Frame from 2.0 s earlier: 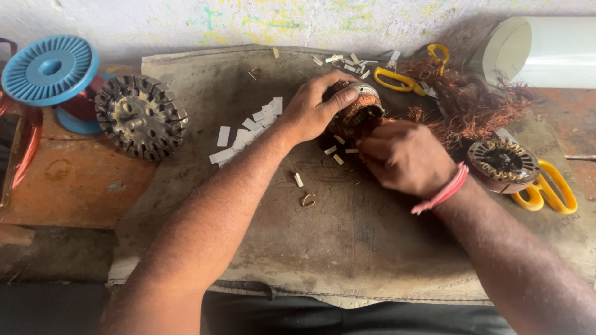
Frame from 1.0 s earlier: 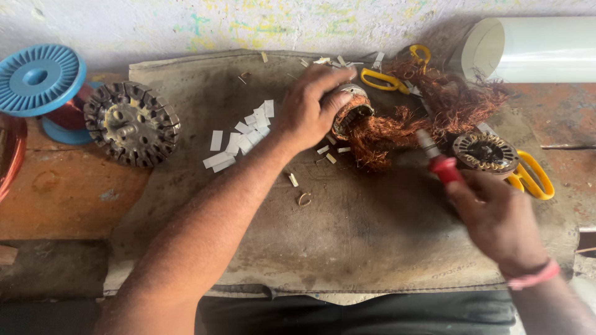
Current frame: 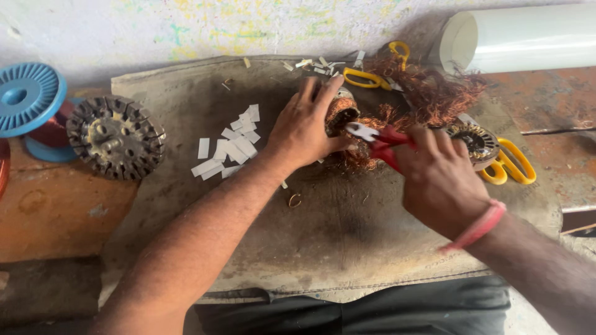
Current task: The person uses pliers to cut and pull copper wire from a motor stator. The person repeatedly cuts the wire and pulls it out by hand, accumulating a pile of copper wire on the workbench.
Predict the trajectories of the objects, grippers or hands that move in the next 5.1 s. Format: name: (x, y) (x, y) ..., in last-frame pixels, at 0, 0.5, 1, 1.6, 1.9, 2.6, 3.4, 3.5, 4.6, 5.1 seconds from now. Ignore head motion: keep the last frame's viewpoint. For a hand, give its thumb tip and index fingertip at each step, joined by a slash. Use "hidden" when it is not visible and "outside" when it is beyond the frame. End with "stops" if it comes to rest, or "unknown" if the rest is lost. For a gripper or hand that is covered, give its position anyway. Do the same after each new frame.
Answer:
red-handled cutting pliers: (395, 147) (384, 130) (392, 127) (396, 128) (383, 133) (388, 137) (396, 144) (400, 151) (395, 152) (395, 166)
small tangled bunch of copper wire: (365, 149) (365, 149) (365, 149) (365, 149) (365, 149) (365, 149) (365, 149) (365, 149) (365, 149) (377, 133)
left hand: (355, 150)/(340, 74) (327, 102)/(321, 89) (330, 106)/(325, 86) (328, 104)/(329, 89) (333, 102)/(332, 93) (347, 95)/(331, 101) (339, 92)/(332, 103) (343, 93)/(329, 104) (337, 88)/(327, 101) (337, 95)/(329, 102)
right hand: (417, 165)/(398, 156) (377, 151)/(395, 140) (377, 154)/(397, 137) (372, 152)/(387, 131) (362, 160)/(379, 145) (375, 158)/(372, 156) (368, 148)/(376, 153) (376, 143)/(375, 158) (389, 162)/(378, 165) (403, 187)/(390, 179)

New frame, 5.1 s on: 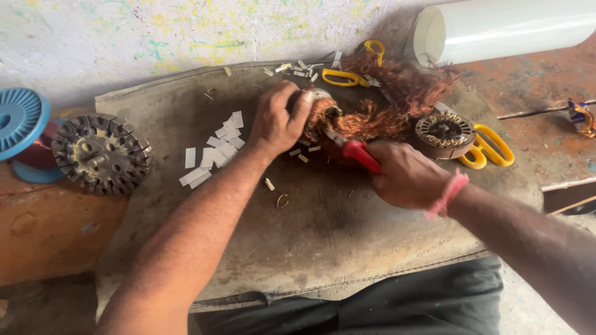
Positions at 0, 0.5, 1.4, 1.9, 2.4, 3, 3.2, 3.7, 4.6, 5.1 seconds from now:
small copper-wound motor stator: (319, 112) (314, 107) (318, 99) (313, 106) (318, 103) (316, 109) stops
red-handled cutting pliers: (363, 156) (392, 164) (396, 158) (396, 158) (396, 158) (396, 158) (396, 158) (396, 158) (351, 152) (324, 134)
small tangled bunch of copper wire: (352, 128) (339, 134) (353, 109) (349, 112) (327, 145) (335, 125) (335, 124) (314, 154) stops
left hand: (312, 95)/(305, 103) (308, 93)/(295, 101) (326, 83)/(312, 83) (318, 82)/(311, 89) (327, 82)/(313, 87) (321, 81)/(307, 89) (320, 81)/(306, 92) (317, 86)/(285, 85) (322, 88)/(297, 81) (324, 89)/(300, 78)
right hand: (383, 178)/(370, 172) (394, 188)/(409, 171) (313, 126)/(315, 116) (312, 136)/(319, 127) (326, 117)/(325, 124) (314, 154)/(317, 151) (315, 161)/(315, 155) (353, 156)/(366, 144) (376, 168)/(377, 159) (346, 152)/(359, 142)

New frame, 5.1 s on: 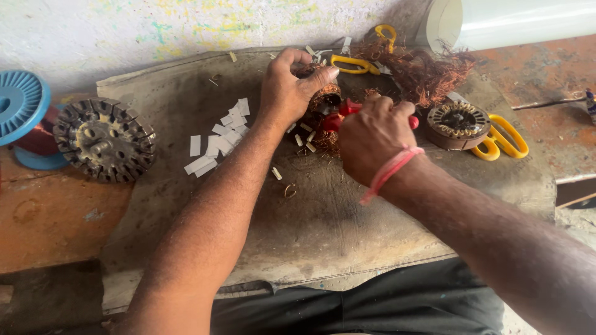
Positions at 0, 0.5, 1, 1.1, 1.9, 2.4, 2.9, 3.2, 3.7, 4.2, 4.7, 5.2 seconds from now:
red-handled cutting pliers: (345, 117) (334, 119) (353, 129) (352, 129) (355, 128) (336, 122) (349, 127) (357, 143) (388, 149) (419, 156) stops
small tangled bunch of copper wire: (328, 140) (328, 140) (328, 140) (328, 140) (328, 140) (328, 140) (328, 140) (328, 140) (328, 140) (328, 140) (312, 141) (324, 114)
left hand: (334, 73)/(309, 62) (334, 70)/(313, 66) (330, 68)/(316, 70) (331, 66)/(317, 70) (318, 60)/(312, 69) (331, 69)/(319, 74) (330, 69)/(319, 73) (326, 64)/(318, 72) (321, 61)/(313, 75) (324, 64)/(313, 75) (328, 67)/(315, 67) (328, 68)/(318, 72)
right hand: (357, 140)/(370, 130) (343, 140)/(359, 127) (348, 126)/(342, 140) (350, 135)/(348, 137) (352, 127)/(346, 140) (349, 146)/(360, 128) (343, 145)/(352, 141) (360, 167)/(369, 145) (388, 172)/(402, 162) (349, 128)/(326, 103) (330, 115)/(336, 117) (334, 144)/(336, 136)

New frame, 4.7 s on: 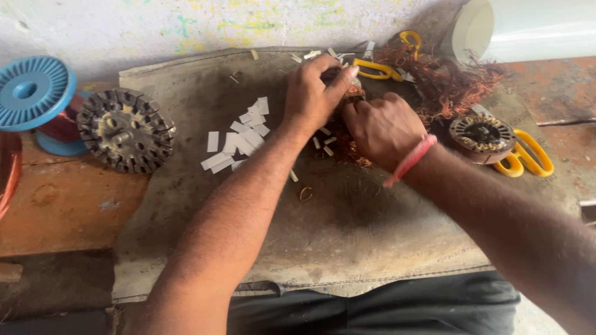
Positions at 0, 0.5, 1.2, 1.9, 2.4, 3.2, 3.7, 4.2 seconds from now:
small tangled bunch of copper wire: (347, 146) (365, 120) (380, 123) (374, 122) (371, 122) (372, 128) (367, 122) (365, 119)
left hand: (356, 71)/(342, 70) (356, 72)/(344, 76) (355, 73)/(341, 82) (355, 82)/(344, 74) (356, 85)/(340, 66) (355, 81)/(340, 79) (349, 76)/(338, 82) (344, 71)/(337, 80)
right hand: (354, 119)/(360, 122) (357, 149)/(359, 142) (341, 150)/(344, 132) (350, 149)/(367, 147) (353, 150)/(369, 150) (358, 144)/(370, 123) (353, 141)/(363, 128) (369, 131)/(372, 121)

